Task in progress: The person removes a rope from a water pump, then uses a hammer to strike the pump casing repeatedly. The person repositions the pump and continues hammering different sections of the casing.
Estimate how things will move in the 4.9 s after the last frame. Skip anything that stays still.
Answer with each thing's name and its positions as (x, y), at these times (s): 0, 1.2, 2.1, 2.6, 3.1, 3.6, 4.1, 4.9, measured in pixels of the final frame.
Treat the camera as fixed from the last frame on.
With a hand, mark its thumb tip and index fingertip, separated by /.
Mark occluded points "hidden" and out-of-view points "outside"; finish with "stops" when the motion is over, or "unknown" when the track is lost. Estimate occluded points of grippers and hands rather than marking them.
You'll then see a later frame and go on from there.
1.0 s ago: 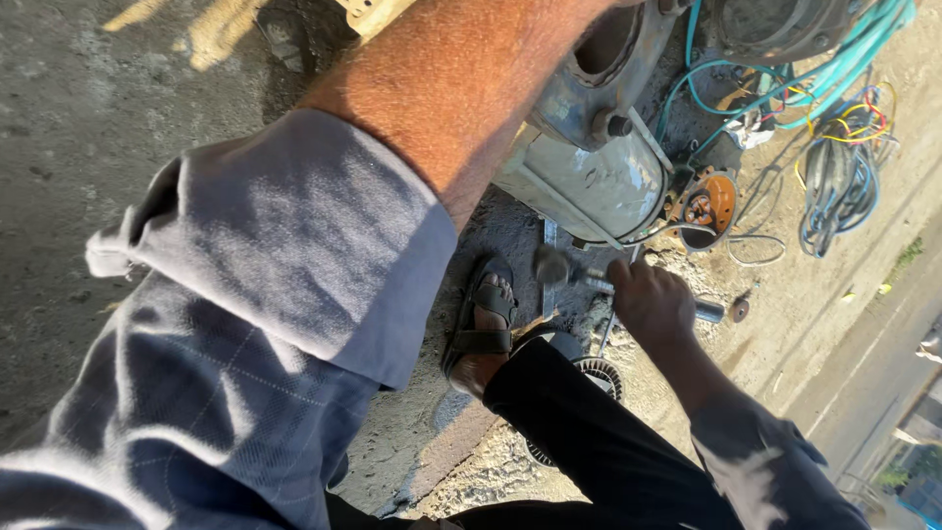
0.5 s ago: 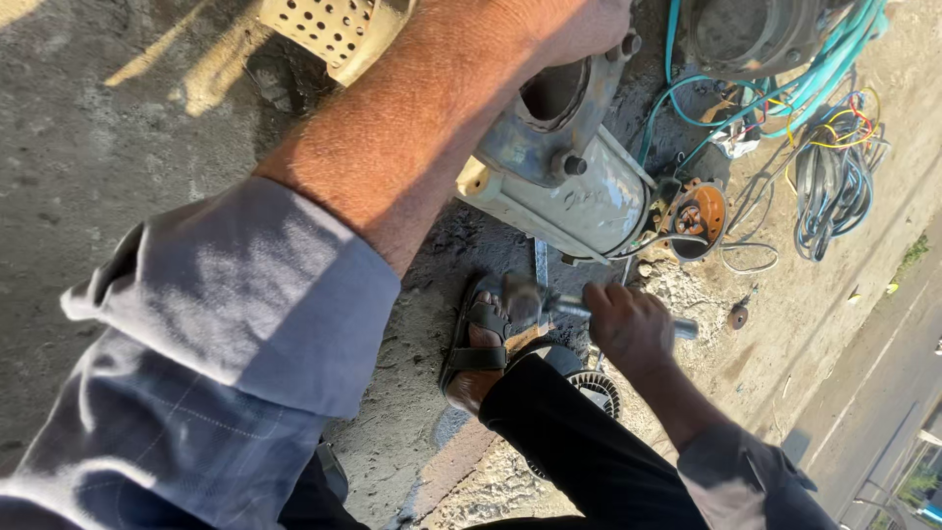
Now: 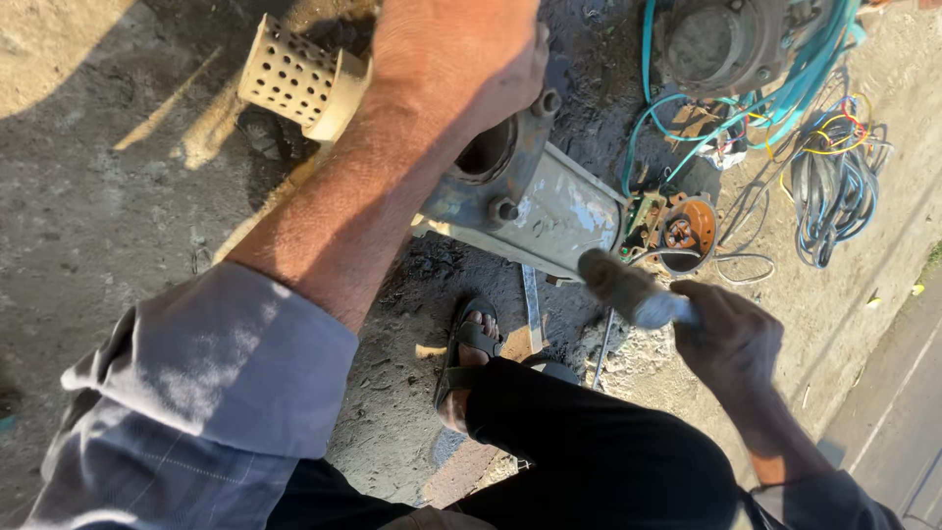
beige metal water pump: hidden (541, 134) (526, 151) (528, 161) (470, 174) (476, 183) (490, 178) (466, 169)
hammer with steel handle: (636, 294) (608, 142) outside (641, 183) (619, 362) (613, 368) stops
round slotted fan cover: (594, 421) (594, 421) (594, 421) (594, 421) (594, 421) (533, 499) (403, 435) (403, 435)
right hand: (676, 310)/(679, 295) (629, 140)/(631, 132) (626, 50)/(626, 25) (648, 198)/(651, 203) (577, 386)/(599, 373) (482, 449)/(490, 433) (523, 367)/(532, 355) (547, 266)/(561, 250)

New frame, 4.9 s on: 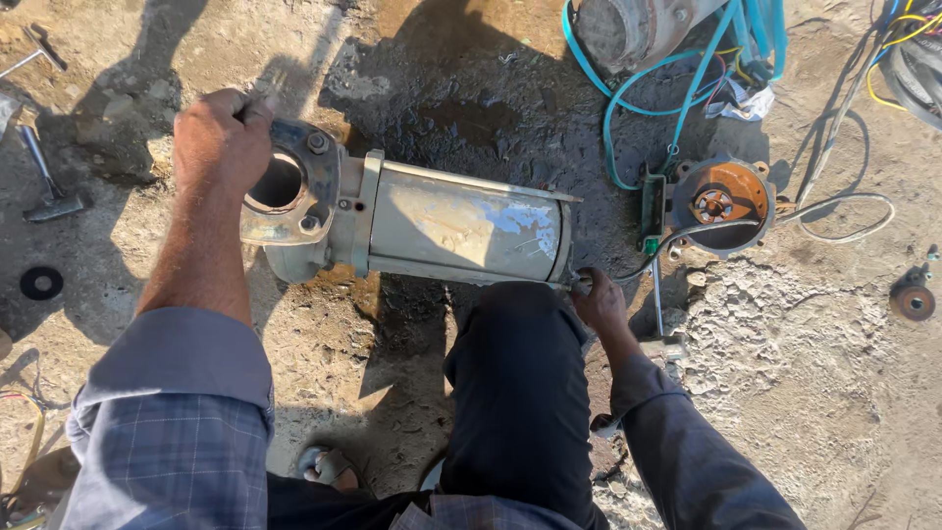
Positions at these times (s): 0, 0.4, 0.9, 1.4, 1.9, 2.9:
beige metal water pump: (386, 215) (392, 218) (387, 249) (377, 264) (379, 272) (381, 214)
left hand: (274, 101)/(258, 118) (264, 107)/(255, 119) (248, 220)/(237, 226) (235, 311)/(230, 325) (224, 327)/(223, 350) (280, 117)/(244, 126)
right hand: (562, 284)/(577, 265) (567, 309)/(577, 301) (606, 183)/(598, 185) (557, 334)/(570, 321) (561, 333)/(564, 341) (551, 378)/(544, 375)

